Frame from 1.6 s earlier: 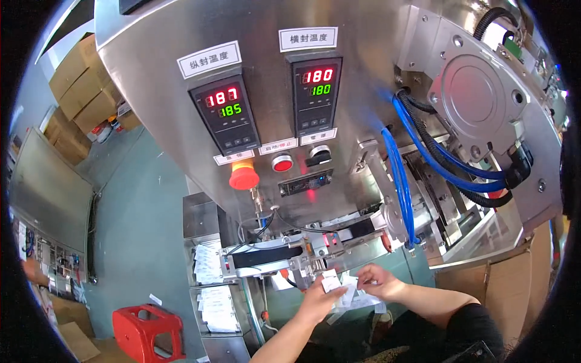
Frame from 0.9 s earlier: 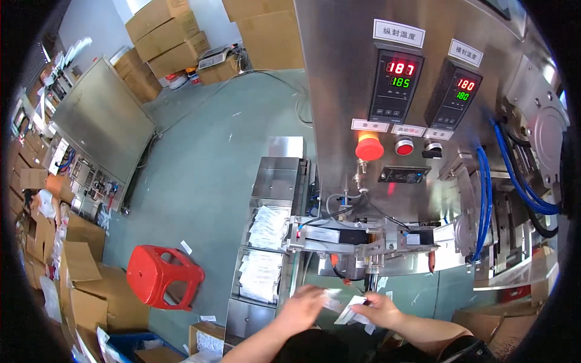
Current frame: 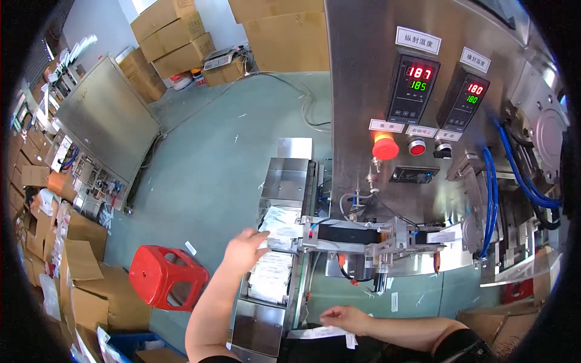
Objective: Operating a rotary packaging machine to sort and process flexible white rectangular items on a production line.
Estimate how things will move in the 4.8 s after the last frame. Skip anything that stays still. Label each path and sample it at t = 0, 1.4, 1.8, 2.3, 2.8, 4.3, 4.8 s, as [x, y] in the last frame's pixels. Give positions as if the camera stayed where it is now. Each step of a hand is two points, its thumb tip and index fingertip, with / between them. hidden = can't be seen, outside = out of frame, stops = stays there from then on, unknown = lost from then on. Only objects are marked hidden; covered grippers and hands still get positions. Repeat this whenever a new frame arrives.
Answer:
left hand: [269, 250]/[267, 238] [377, 284]/[390, 279] [422, 301]/[428, 293] unknown
right hand: [325, 318]/[322, 316] [382, 297]/[383, 286] [402, 319]/[412, 319] unknown

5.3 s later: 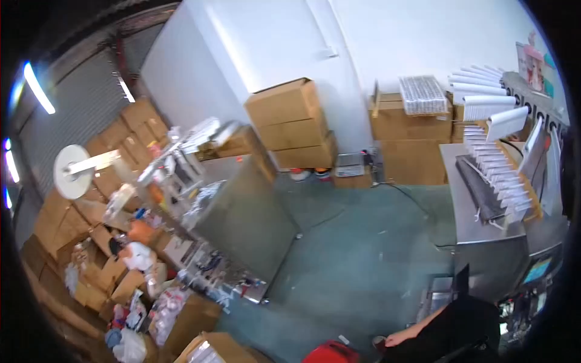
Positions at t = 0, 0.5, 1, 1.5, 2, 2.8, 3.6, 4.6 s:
thin metal rod: hidden hidden [465, 196] [465, 196] [465, 196] [433, 199] [437, 152] [434, 138]
left hand: [321, 333]/[322, 329] [345, 273]/[346, 269] [393, 200]/[395, 197] [462, 170]/[464, 168] [468, 181]/[478, 174] [431, 179]/[433, 184] [463, 147]/[469, 151] [480, 143]/[487, 147]
right hand: [396, 320]/[395, 318] [384, 300]/[381, 300] [431, 240]/[432, 237] [459, 221]/[463, 218] [444, 197]/[449, 195] [445, 205]/[447, 205] [403, 159]/[411, 148] [404, 143]/[410, 134]

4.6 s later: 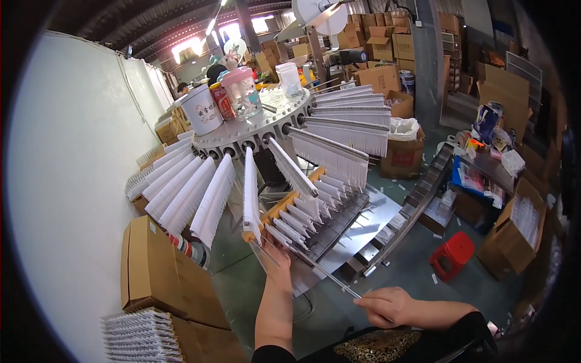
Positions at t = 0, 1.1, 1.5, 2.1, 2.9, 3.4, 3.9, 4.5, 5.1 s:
thin metal rod: [327, 273] [317, 269] [339, 269] [325, 262] [351, 265] [350, 263] [350, 260] [441, 226] [464, 172]
bunch of white flexible strips: [281, 236] [288, 244] [353, 281] [320, 258] [342, 261] [350, 266] [342, 260] [442, 229] [462, 170]
left hand: [265, 232]/[267, 223] [272, 239]/[273, 231] [279, 238]/[279, 230] [283, 237]/[287, 230] [295, 232]/[298, 223] [295, 232]/[297, 226] [300, 235]/[303, 234] [395, 264]/[396, 271] [474, 209]/[476, 209]
right hand: [370, 307]/[359, 300] [349, 299]/[339, 290] [387, 306]/[378, 300] [364, 294]/[355, 285] [391, 294]/[382, 287] [393, 300]/[387, 293] [391, 285]/[385, 282] [481, 192]/[471, 190] [480, 209]/[474, 213]

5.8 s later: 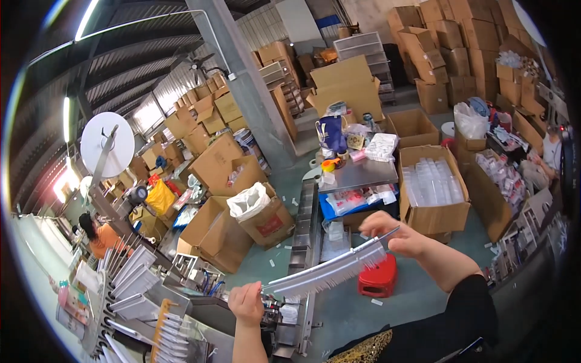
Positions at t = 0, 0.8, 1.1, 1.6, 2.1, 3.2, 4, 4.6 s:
thin metal rod: [330, 261] [310, 256] [267, 264] [213, 227] [170, 211] [137, 254] [208, 229] [240, 353]
bunch of white flexible strips: [329, 272] [296, 267] [246, 273] [195, 236] [157, 214] [131, 258] stops
left hand: [261, 288]/[260, 284] [255, 290]/[256, 285] [228, 293]/[217, 284] [194, 272]/[179, 262] [237, 347]/[227, 346] [249, 355]/[236, 357] [240, 347]/[228, 346] outside
right hand: [385, 239]/[372, 236] [361, 219]/[350, 224] [309, 228]/[303, 236] [242, 196]/[239, 203] [189, 185]/[187, 191] [150, 231]/[150, 238] [244, 203]/[240, 203] [269, 330]/[263, 335]

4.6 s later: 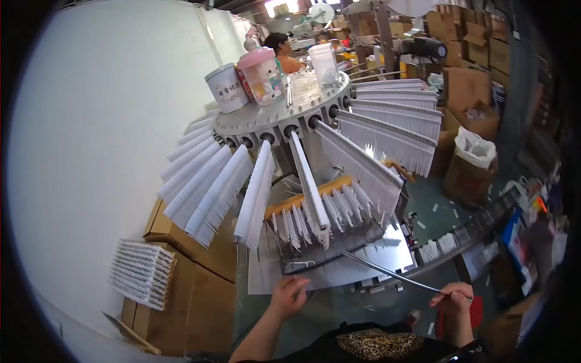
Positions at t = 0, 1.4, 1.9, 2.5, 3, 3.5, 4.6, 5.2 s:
thin metal rod: [405, 279] [282, 279] [309, 295] [325, 294] [314, 272] [330, 277] [468, 246] [486, 305]
bunch of white flexible strips: [289, 229] [291, 231] [311, 314] [326, 290] [313, 258] [322, 275] [469, 240] [479, 316]
left hand: [306, 288]/[308, 279] [277, 215]/[286, 209] [289, 218]/[293, 210] [295, 226]/[304, 219] [297, 215]/[312, 207] [300, 225]/[304, 226] [441, 307]/[445, 305] [447, 252]/[458, 250]
right hand: [456, 293]/[445, 289] [298, 326]/[291, 313] [329, 341]/[322, 331] [339, 337]/[333, 329] [320, 323]/[323, 314] [346, 320]/[347, 317] [441, 313]/[431, 310] unknown

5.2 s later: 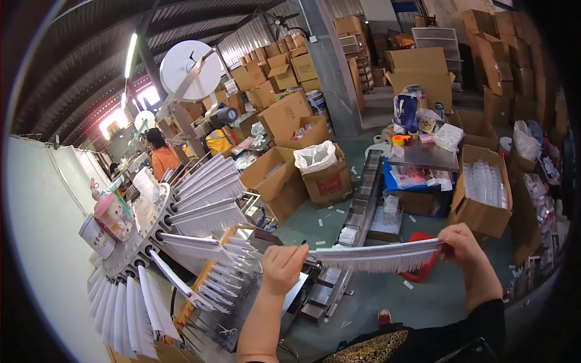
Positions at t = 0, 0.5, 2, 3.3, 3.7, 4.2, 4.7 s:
thin metal rod: [377, 248] [358, 244] [238, 141] [193, 174] [196, 175] [261, 177] hidden
bunch of white flexible strips: [377, 258] [345, 257] [236, 140] [193, 180] stops
left hand: [305, 252]/[307, 245] [298, 274]/[286, 255] [293, 299]/[278, 296] [296, 304]/[280, 303] [294, 300]/[279, 300] [294, 294]/[285, 296] [306, 306]/[301, 301]
right hand: [446, 233]/[444, 245] [428, 216]/[417, 224] [261, 121]/[258, 126] [210, 153]/[212, 158] [215, 154]/[217, 157] [281, 148]/[282, 151] [245, 186]/[240, 190]

